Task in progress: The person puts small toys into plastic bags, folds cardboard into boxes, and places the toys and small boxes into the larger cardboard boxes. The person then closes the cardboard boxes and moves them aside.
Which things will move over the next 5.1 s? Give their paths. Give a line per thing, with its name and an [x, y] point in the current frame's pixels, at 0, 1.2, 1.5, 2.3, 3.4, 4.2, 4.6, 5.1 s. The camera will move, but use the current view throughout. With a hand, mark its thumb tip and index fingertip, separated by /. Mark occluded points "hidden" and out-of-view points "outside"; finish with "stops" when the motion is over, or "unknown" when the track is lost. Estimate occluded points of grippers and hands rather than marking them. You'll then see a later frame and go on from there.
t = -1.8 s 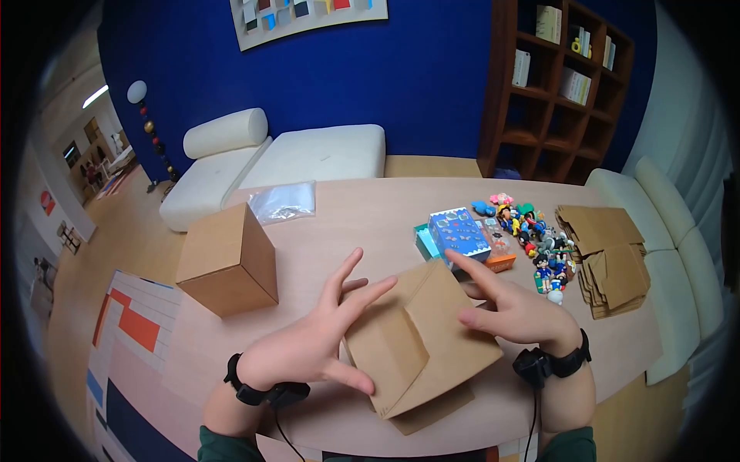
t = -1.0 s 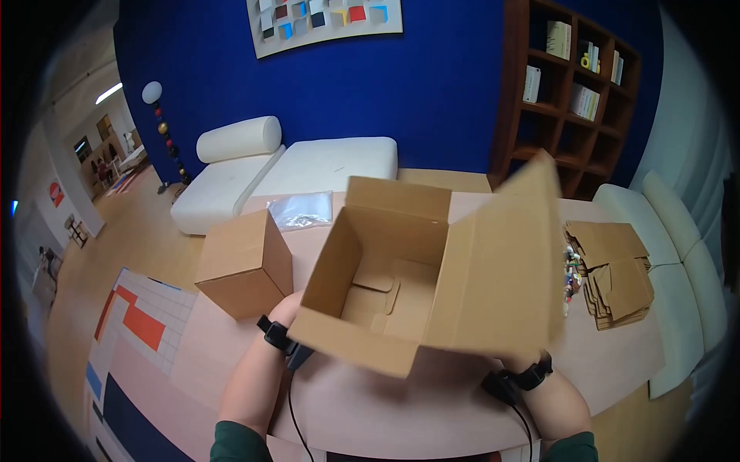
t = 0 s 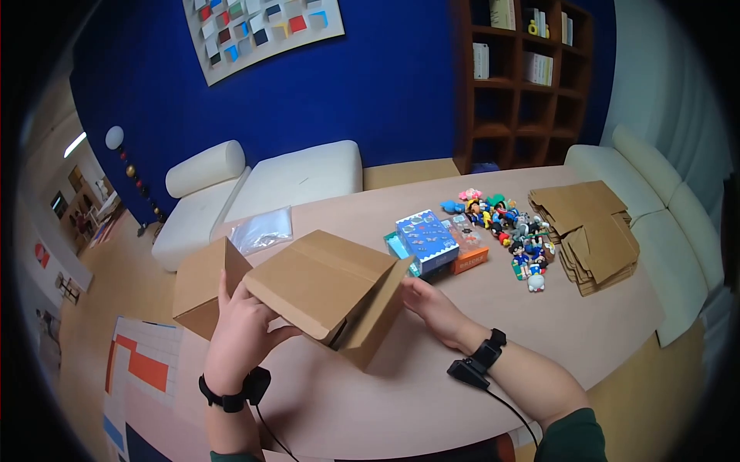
brown cardboard box with flap lid: [335, 298] [323, 237] [325, 240] [293, 281] stops
small blue patterned box: [427, 240] [427, 240] [427, 240] [427, 240] [427, 240] [419, 235] [426, 201] [299, 288]
left hand: [299, 333]/[296, 309] [339, 223]/[309, 175] [339, 208]/[316, 192] [442, 346]/[447, 351] [440, 378]/[424, 392] [450, 387]/[432, 400] [450, 382]/[432, 398] [445, 379]/[428, 396]
right hand: [402, 290]/[391, 284] [396, 304]/[387, 302] [399, 302]/[388, 301] [398, 304]/[387, 301] [307, 247]/[286, 228] [417, 249]/[432, 229] [418, 227]/[440, 201] [299, 292]/[289, 263]

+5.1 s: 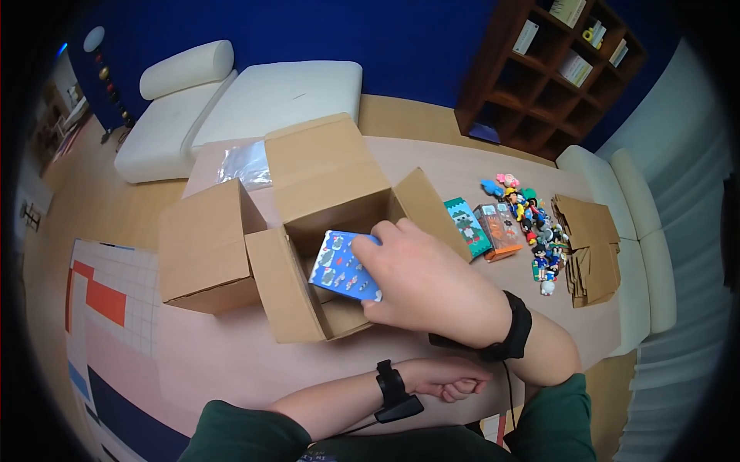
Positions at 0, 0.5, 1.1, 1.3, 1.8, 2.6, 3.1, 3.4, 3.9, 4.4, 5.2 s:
small blue patterned box: [348, 267] [346, 288] [346, 288] [346, 288] [346, 288] [346, 288] hidden hidden hidden hidden hidden
small orange and grey box: [498, 231] [498, 231] [495, 229] [503, 230] [363, 257] [350, 279] stops
small teal green box: [465, 228] [465, 228] [465, 228] [465, 228] [465, 228] [465, 228] [448, 223] [451, 230] [479, 293] [482, 287] [509, 306]
left hand: [489, 375]/[474, 389] [489, 375]/[474, 391] [489, 373]/[473, 389] [490, 372]/[476, 389] [485, 367]/[475, 387] [490, 364]/[478, 386] [491, 364]/[483, 387] [491, 363]/[485, 386] [476, 326]/[476, 313] [468, 324]/[447, 275] [485, 338]/[481, 297]
right hand: [379, 293]/[366, 253] [449, 252]/[451, 234] [493, 255]/[512, 238] [506, 255]/[520, 238] [402, 311]/[396, 261] [485, 187]/[480, 182] [437, 230]/[450, 198] [442, 229]/[453, 203] [489, 270]/[485, 259] [500, 271]/[492, 253] [524, 259]/[512, 247]

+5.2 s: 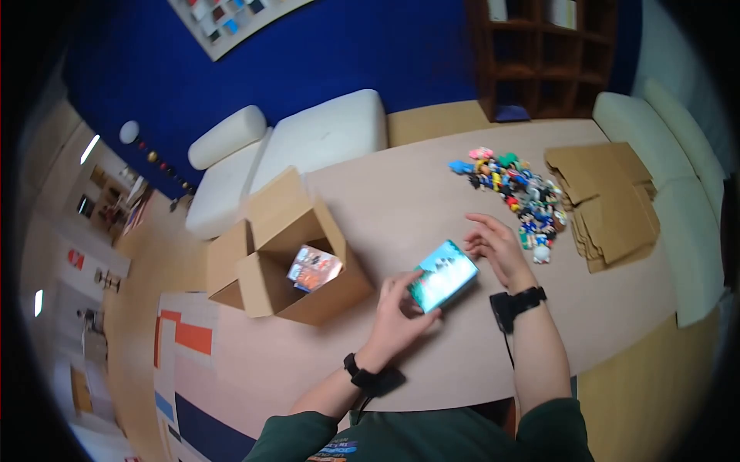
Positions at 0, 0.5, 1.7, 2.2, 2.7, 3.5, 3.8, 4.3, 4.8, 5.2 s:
brown cardboard box with flap lid: [306, 263] [306, 263] [306, 263] [313, 261] [359, 252] [365, 244] [361, 244] [361, 242] [368, 237] [365, 253]
small teal green box: [442, 276] [281, 254] [299, 272] [299, 272] [299, 272] [350, 243] [363, 247] stops
left hand: [436, 313]/[421, 272] [282, 288]/[257, 255] [286, 266]/[264, 233] [288, 289]/[290, 283] [323, 277]/[323, 260] [328, 267]/[325, 242] [321, 262]/[303, 232] [332, 274]/[325, 250] [323, 200]/[319, 182] [288, 226]/[309, 207]

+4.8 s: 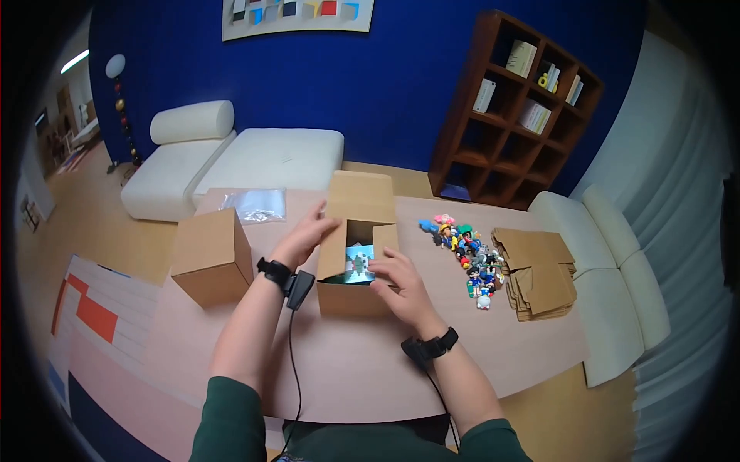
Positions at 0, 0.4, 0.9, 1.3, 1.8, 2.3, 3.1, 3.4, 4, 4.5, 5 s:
brown cardboard box with flap lid: [358, 260] [359, 272] [356, 275] [354, 271] [343, 275] [349, 281] [330, 307] [330, 288] [331, 220] [323, 220] [314, 218]
left hand: [333, 217]/[326, 200] [310, 228]/[330, 218] [352, 307]/[353, 280] [347, 307]/[359, 290] [392, 335]/[387, 295] [344, 253]/[343, 231] [315, 342]/[270, 304] [314, 331]/[283, 290] [298, 248]/[295, 238] [287, 250]/[291, 252] [276, 255]/[285, 253]
right hand: [372, 287]/[372, 270] [428, 287]/[438, 249] [386, 284]/[389, 261] [388, 288]/[390, 271] [391, 250]/[399, 240] [389, 361]/[379, 355] [365, 356]/[377, 306] [375, 340]/[373, 302] [364, 259]/[362, 241] [358, 263]/[359, 241] [354, 270]/[353, 239]

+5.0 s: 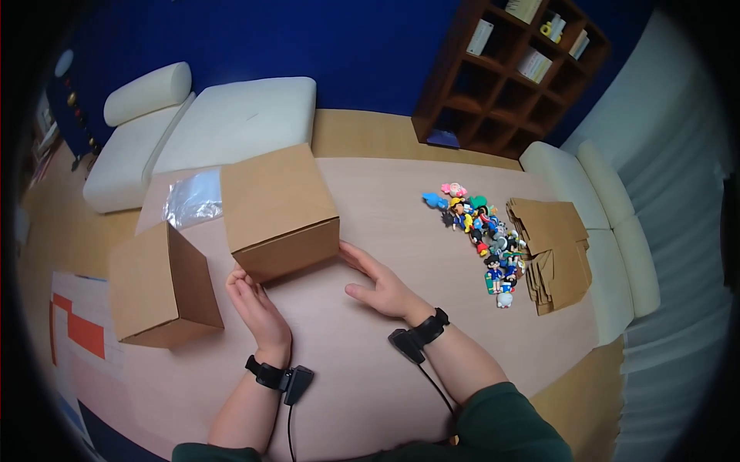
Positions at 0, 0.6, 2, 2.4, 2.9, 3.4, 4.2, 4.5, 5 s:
brown cardboard box with flap lid: [281, 214] [288, 218] [285, 238] [291, 235] [290, 241] [291, 246] [302, 252] stops
small teal green box: hidden [297, 242] [297, 242] [297, 242] [309, 249] [326, 286] [355, 305] [359, 310] [354, 316]
left hand: [236, 281]/[247, 274] [252, 290]/[264, 272] [255, 289]/[252, 274] [250, 312]/[213, 296] [322, 302]/[299, 261] [339, 325]/[318, 291] [313, 319]/[331, 305] [343, 340]/[347, 314] [363, 353]/[348, 302]
right hand: [346, 288]/[341, 241] [358, 268]/[344, 253] [345, 300]/[335, 268] [369, 259]/[356, 255] [372, 256]/[358, 261] [372, 260]/[358, 262] [386, 342]/[387, 312] [392, 343]/[396, 314] [402, 334]/[400, 317]

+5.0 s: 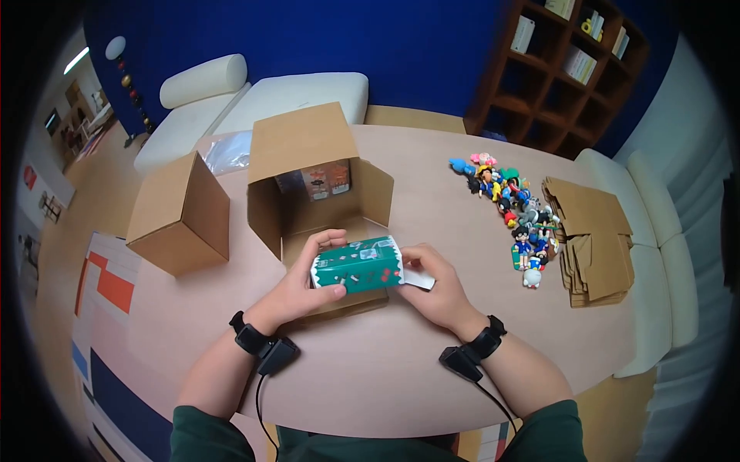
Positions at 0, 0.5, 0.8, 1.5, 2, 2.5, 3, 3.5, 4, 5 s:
small teal green box: [357, 266] [362, 279] [363, 273] [361, 263] [350, 261] [358, 271] [356, 271] [320, 251] [330, 254] [369, 265]
clear plastic bag with yellow toy: hidden hidden hidden hidden hidden hidden hidden [452, 220] [461, 216] [470, 221]
left hand: [345, 288]/[343, 235] [348, 310]/[353, 245] [350, 301]/[351, 246] [342, 290]/[337, 235] [321, 258]/[324, 218] [340, 275]/[333, 225] [337, 274]/[331, 224] [264, 226]/[312, 215] [275, 226]/[321, 216] [336, 288]/[330, 225]
right hand: [399, 284]/[398, 260] [397, 293]/[386, 274] [413, 275]/[405, 266] [454, 251]/[450, 243] [392, 294]/[381, 266] [384, 307]/[372, 281] [387, 307]/[380, 294] [472, 226]/[480, 228] [467, 234]/[473, 230] [412, 272]/[408, 238]

